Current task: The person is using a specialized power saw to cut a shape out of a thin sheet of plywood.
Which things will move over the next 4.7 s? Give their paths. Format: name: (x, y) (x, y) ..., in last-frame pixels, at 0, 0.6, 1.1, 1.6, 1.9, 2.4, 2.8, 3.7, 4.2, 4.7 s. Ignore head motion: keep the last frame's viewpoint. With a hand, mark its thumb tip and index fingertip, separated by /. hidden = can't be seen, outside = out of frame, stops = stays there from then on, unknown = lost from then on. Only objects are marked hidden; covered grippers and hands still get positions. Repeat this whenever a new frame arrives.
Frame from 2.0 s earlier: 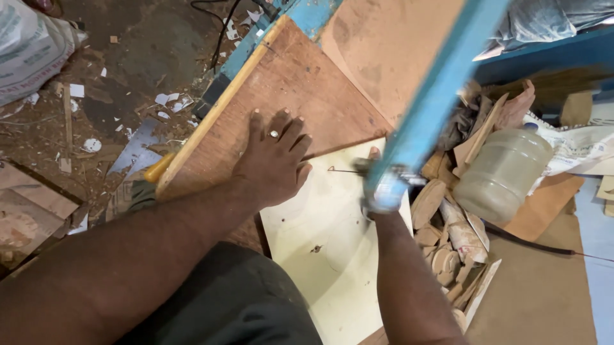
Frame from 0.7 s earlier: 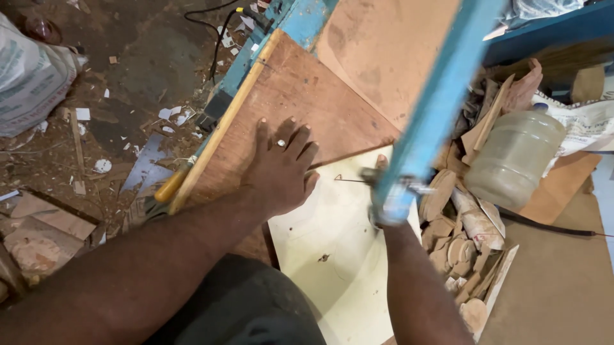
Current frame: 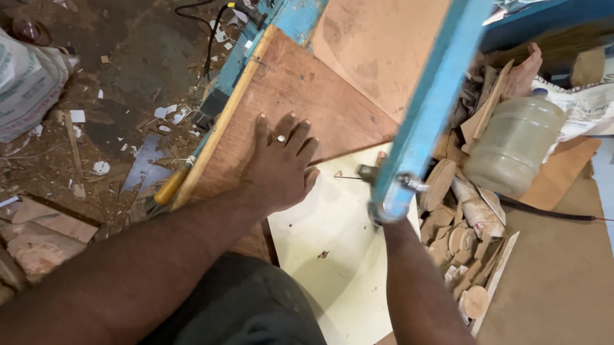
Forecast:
cream-colored thin plywood sheet: (348, 263) (345, 265) (344, 269) (341, 270) (341, 270) (338, 271) (333, 264) (330, 268) stops
left hand: (314, 173)/(310, 137) (316, 171)/(314, 136) (318, 171)/(316, 134) (318, 171)/(317, 134) (317, 171)/(317, 134) (317, 168)/(316, 131) (311, 164)/(310, 128) (317, 165)/(317, 128) stops
right hand: (382, 161)/(395, 144) (391, 163)/(399, 147) (386, 164)/(403, 148) (382, 165)/(397, 153) (392, 172)/(403, 161) (387, 170)/(401, 161) (381, 171)/(399, 162) (380, 176)/(401, 168) (381, 175)/(401, 170) (378, 176)/(398, 174)

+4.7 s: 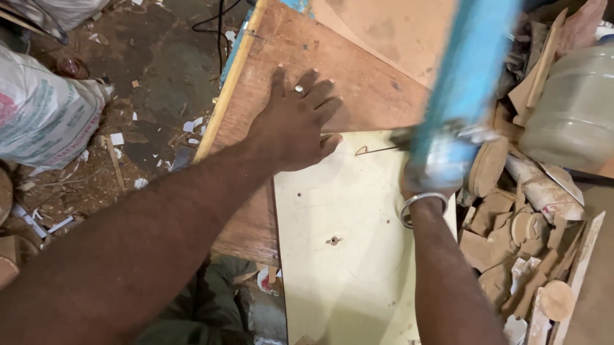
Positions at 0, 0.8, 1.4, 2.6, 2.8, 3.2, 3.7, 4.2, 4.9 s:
left hand: (336, 139)/(332, 98) (339, 135)/(338, 92) (341, 135)/(340, 92) (346, 135)/(348, 92) (346, 135)/(349, 94) (348, 136)/(351, 94) (351, 138)/(353, 96) stops
right hand: (413, 152)/(438, 148) (419, 153)/(438, 148) (422, 151)/(441, 152) (420, 167)/(430, 168) (421, 166)/(431, 164) (419, 172)/(435, 165) (426, 170)/(447, 159) (419, 175)/(459, 158) (413, 177)/(455, 161)

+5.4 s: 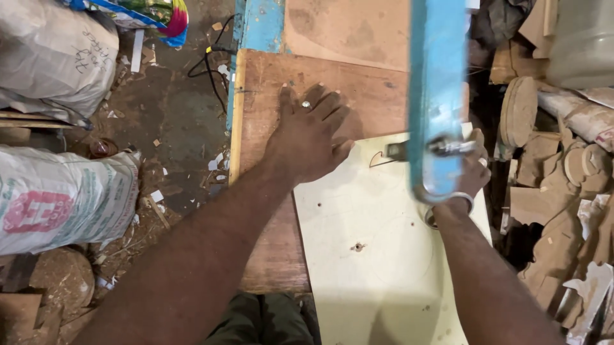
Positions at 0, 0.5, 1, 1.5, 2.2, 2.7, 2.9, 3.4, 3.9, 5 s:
cream-colored thin plywood sheet: (389, 268) (388, 270) (393, 272) (389, 250) (398, 240) (394, 254) (395, 262) (392, 269) (386, 265) (383, 273)
left hand: (348, 146)/(343, 108) (347, 144)/(343, 107) (352, 137)/(347, 99) (347, 132)/(331, 96) (352, 128)/(334, 92) (355, 125)/(339, 89) (356, 126)/(341, 90) (362, 120)/(345, 83) stops
right hand: (434, 157)/(470, 137) (459, 165)/(446, 138) (494, 153)/(472, 131) (437, 146)/(467, 143) (443, 139)/(484, 132) (444, 150)/(479, 143) (447, 149)/(488, 144) (442, 150)/(478, 136) (435, 169)/(459, 143) (442, 161)/(462, 150)

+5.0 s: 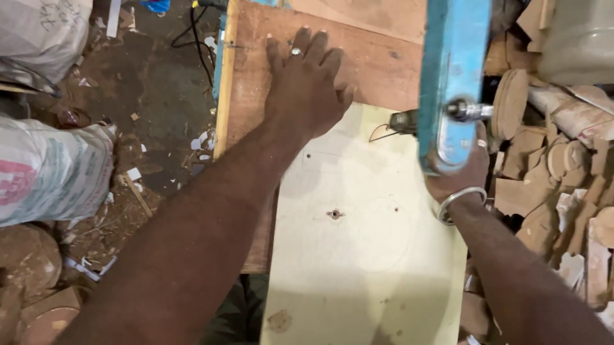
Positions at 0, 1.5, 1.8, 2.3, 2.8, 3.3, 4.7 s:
cream-colored thin plywood sheet: (361, 257) (348, 252) (347, 255) (342, 257) (335, 256) (329, 258) (316, 254)
left hand: (349, 90)/(333, 51) (350, 88)/(340, 47) (352, 90)/(342, 49) (354, 89)/(345, 44) (354, 88)/(347, 43) (357, 90)/(348, 44) (360, 81)/(352, 40)
right hand: (427, 143)/(447, 133) (467, 158)/(437, 155) (437, 164)/(474, 163) (424, 153)/(434, 168) (421, 160)/(436, 181) (419, 167)/(439, 180) (415, 173)/(432, 166)

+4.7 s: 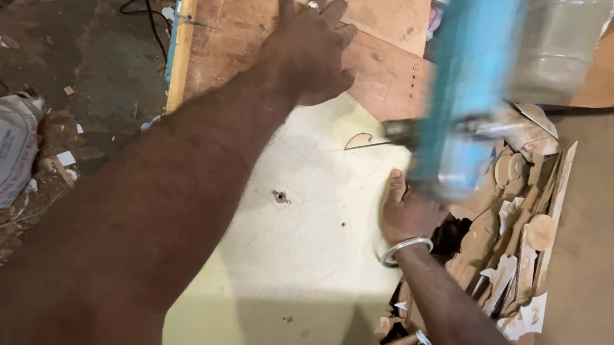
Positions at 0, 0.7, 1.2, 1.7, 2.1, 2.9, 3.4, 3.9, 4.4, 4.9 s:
cream-colored thin plywood sheet: (288, 260) (283, 258) (281, 256) (282, 249) (285, 251) (280, 262) (273, 260) (268, 257) (265, 264) (259, 258)
left hand: (350, 72)/(345, 25) (348, 74)/(348, 25) (351, 69)/(354, 21) (358, 65)/(359, 18) (357, 64)/(354, 20) (180, 305)/(142, 258) (168, 297)/(129, 248) (158, 294)/(122, 245) (158, 284)/(118, 236) (152, 278)/(111, 227)
right hand: (395, 177)/(412, 170) (394, 177)/(422, 160) (393, 177)/(410, 168) (400, 161)/(415, 153) (382, 119)/(390, 86) (451, 84)/(394, 67) (377, 108)/(386, 71) (368, 116)/(382, 80) (367, 114)/(401, 81) (368, 121)/(380, 90)

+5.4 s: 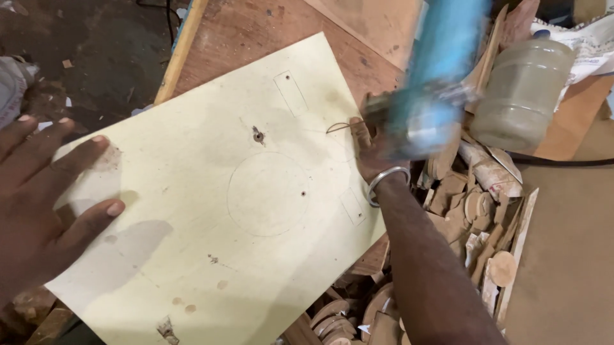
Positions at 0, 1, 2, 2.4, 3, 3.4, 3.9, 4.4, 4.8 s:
cream-colored thin plywood sheet: (228, 223) (214, 218) (207, 209) (201, 206) (198, 199) (194, 196) (192, 193) (189, 190) (185, 187)
left hand: (117, 200)/(91, 140) (111, 182)/(83, 117) (95, 160)/(74, 95) (104, 154)/(81, 83) (99, 137)/(76, 65) (108, 128)/(87, 54) (103, 115)/(85, 47) (113, 106)/(95, 35) (106, 97)/(92, 30)
right hand: (360, 131)/(374, 110) (352, 127)/(373, 131) (357, 129)/(377, 123) (361, 131)/(377, 125) (358, 131)/(375, 125) (357, 139)/(376, 135) (358, 134)/(376, 127) (360, 134)/(380, 120) (359, 133)/(381, 130)

